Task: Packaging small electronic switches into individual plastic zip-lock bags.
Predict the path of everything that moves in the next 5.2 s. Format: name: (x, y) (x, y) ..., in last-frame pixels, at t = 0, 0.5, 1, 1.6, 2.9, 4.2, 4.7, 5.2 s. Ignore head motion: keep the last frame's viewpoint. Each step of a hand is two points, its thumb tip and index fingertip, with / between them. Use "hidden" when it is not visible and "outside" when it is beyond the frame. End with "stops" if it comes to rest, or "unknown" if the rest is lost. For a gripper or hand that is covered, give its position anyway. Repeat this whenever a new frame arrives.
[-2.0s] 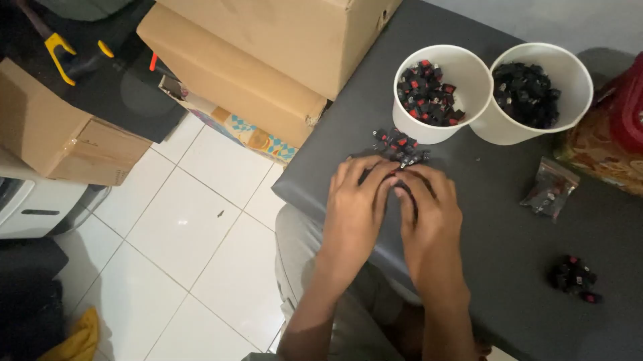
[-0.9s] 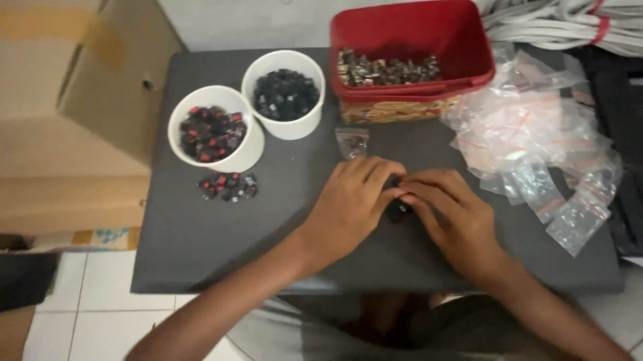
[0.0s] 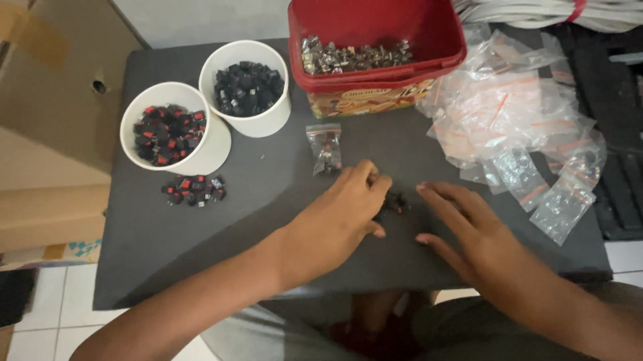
small clear zip-lock bag: (562, 210) (562, 210) (562, 210) (562, 210) (577, 165) (421, 187) (411, 221) (408, 224)
handful of black and red switches: (395, 204) (399, 206) (400, 217) (408, 213) (383, 206) (383, 206) hidden hidden
left hand: (380, 228)/(378, 213) (389, 231)/(379, 212) (405, 244)/(391, 205) (416, 231)/(400, 196) (588, 192)/(593, 186) (433, 219)/(420, 161) (415, 241)/(422, 197) (419, 255)/(430, 198)
right hand: (422, 241)/(418, 191) (409, 221)/(399, 200) (407, 233)/(397, 207) (421, 230)/(409, 210) (595, 217)/(593, 167) (469, 204)/(453, 170) (431, 246)/(429, 239) (426, 229)/(423, 228)

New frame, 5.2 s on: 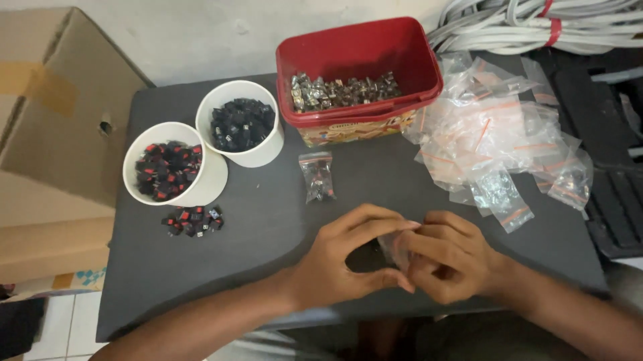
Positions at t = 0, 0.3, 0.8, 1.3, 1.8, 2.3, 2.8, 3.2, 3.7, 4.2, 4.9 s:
small clear zip-lock bag: (396, 250) (396, 245) (401, 248) (384, 227) (387, 226) (385, 240) (392, 231) (397, 234) (395, 238) (389, 235) (382, 226)
small black rocker switch: hidden hidden hidden hidden hidden hidden (425, 200) (425, 227) (406, 230) hidden hidden
left hand: (404, 282)/(412, 225) (406, 273)/(408, 219) (409, 269)/(411, 231) (392, 249)/(391, 205) (393, 248)/(393, 197) (394, 258)/(398, 218) (405, 255)/(397, 208) (410, 261)/(408, 214) (405, 256)/(410, 213) (409, 264)/(403, 208) (393, 247)/(389, 201)
right hand: (415, 253)/(411, 252) (406, 260)/(411, 260) (419, 263)/(422, 249) (384, 243)/(381, 230) (396, 226)/(398, 230) (404, 217)/(391, 213) (434, 205)/(433, 190) (428, 237)/(434, 226) (410, 247)/(411, 243) (424, 246)/(416, 245) (399, 226)/(395, 216)

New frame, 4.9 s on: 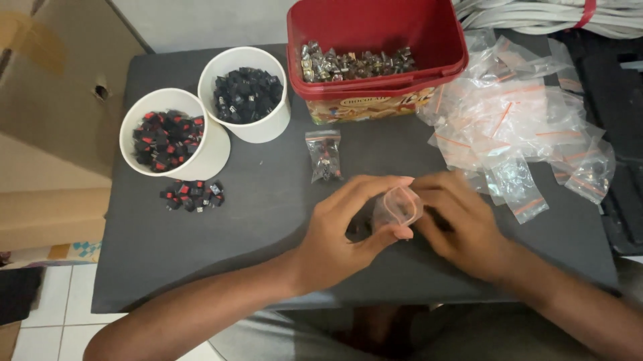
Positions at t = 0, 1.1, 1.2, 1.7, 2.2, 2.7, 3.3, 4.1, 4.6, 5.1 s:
small clear zip-lock bag: (398, 209) (388, 193) (389, 194) (398, 206) (399, 207) (406, 208) (412, 215) (381, 189) (383, 191) (408, 212)
small black and red rocker switch: hidden hidden hidden hidden hidden (446, 197) (422, 211) hidden hidden hidden
left hand: (408, 231)/(406, 183) (389, 212)/(396, 168) (392, 213)/(394, 171) (408, 227)/(406, 181) (410, 233)/(407, 181) (416, 234)/(417, 181) (421, 241)/(423, 191) (387, 207)/(393, 165) (392, 209)/(393, 165) (418, 236)/(418, 189)
right hand: (411, 211)/(408, 201) (387, 248)/(383, 230) (387, 241)/(380, 225) (402, 217)/(398, 211) (415, 204)/(404, 187) (449, 208)/(460, 195) (452, 229)/(438, 205) (379, 284)/(363, 246) (395, 231)/(385, 226) (447, 225)/(452, 226)

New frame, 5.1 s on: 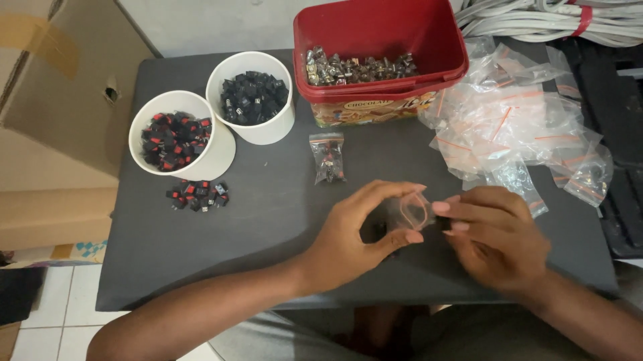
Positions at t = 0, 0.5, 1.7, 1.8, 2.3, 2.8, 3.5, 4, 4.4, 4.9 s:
small clear zip-lock bag: (411, 213) (414, 212) (393, 195) (392, 196) (406, 201) (417, 215) (386, 187) (391, 189) (412, 208) (410, 211)
small black rocker switch: (442, 222) (423, 214) hidden hidden hidden hidden hidden hidden hidden hidden
small black rocker switch: hidden hidden hidden hidden (447, 194) (424, 214) hidden hidden hidden hidden
left hand: (421, 236)/(421, 190) (417, 239)/(423, 195) (404, 218)/(402, 169) (403, 219)/(401, 168) (414, 223)/(415, 179) (424, 241)/(425, 194) (390, 204)/(398, 163) (398, 207)/(399, 165) (418, 233)/(420, 188) (419, 235)/(423, 192)
right hand: (449, 226)/(454, 227) (436, 230)/(427, 216) (394, 228)/(392, 220) (393, 227)/(391, 219) (453, 203)/(466, 197) (454, 230)/(433, 209) (390, 253)/(374, 233) (404, 226)/(400, 215) (439, 212)/(443, 198) (431, 217)/(437, 212)

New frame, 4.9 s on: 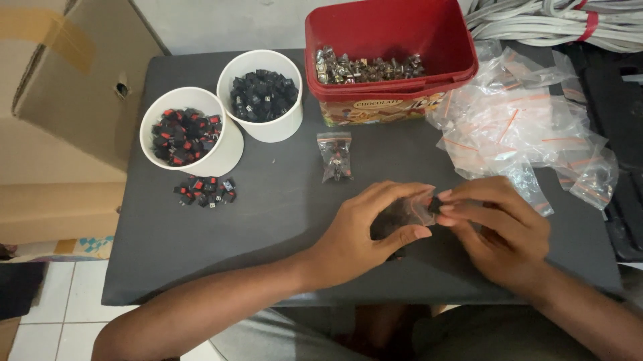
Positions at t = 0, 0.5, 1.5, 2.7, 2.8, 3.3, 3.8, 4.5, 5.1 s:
small clear zip-lock bag: (418, 209) (407, 191) (419, 206) (411, 198) (410, 196) (399, 196) (399, 192) (404, 192) (417, 207)
left hand: (427, 233)/(431, 191) (410, 209)/(415, 170) (424, 229)/(428, 185) (413, 219)/(422, 176) (413, 216)/(421, 173) (404, 206)/(417, 176) (404, 207)/(415, 172) (409, 207)/(416, 176) (412, 224)/(429, 187)
right hand: (439, 216)/(445, 210) (419, 202)/(412, 191) (452, 207)/(460, 195) (440, 229)/(417, 188) (452, 220)/(440, 188) (390, 262)/(374, 240) (399, 251)/(388, 236) (443, 207)/(452, 199) (438, 229)/(414, 201)

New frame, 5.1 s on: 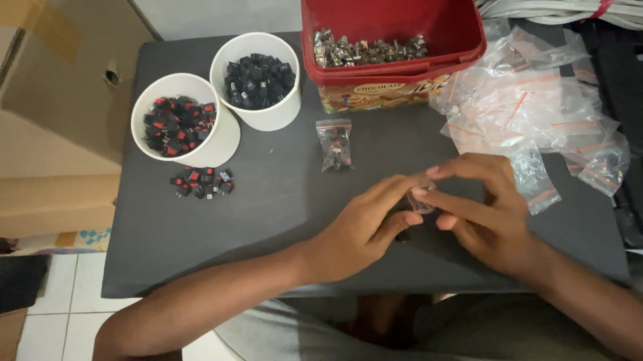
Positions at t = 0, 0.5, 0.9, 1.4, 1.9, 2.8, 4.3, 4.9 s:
small clear zip-lock bag: (421, 199) (416, 203) (420, 205) (407, 185) (406, 185) (402, 179) (426, 207) (415, 206)
small black and red rocker switch: hidden hidden hidden hidden hidden hidden (442, 191) (424, 202)
left hand: (416, 216)/(434, 177) (413, 213)/(432, 173) (419, 222)/(441, 177) (413, 204)/(415, 163) (412, 206)/(414, 159) (410, 200)/(407, 153) (432, 239)/(432, 185) (432, 237)/(434, 169)
right hand: (443, 221)/(418, 192) (424, 212)/(418, 189) (447, 207)/(437, 198) (408, 212)/(401, 196) (397, 239)/(408, 237) (421, 201)/(418, 186) (439, 209)/(445, 201) (433, 225)/(428, 208)

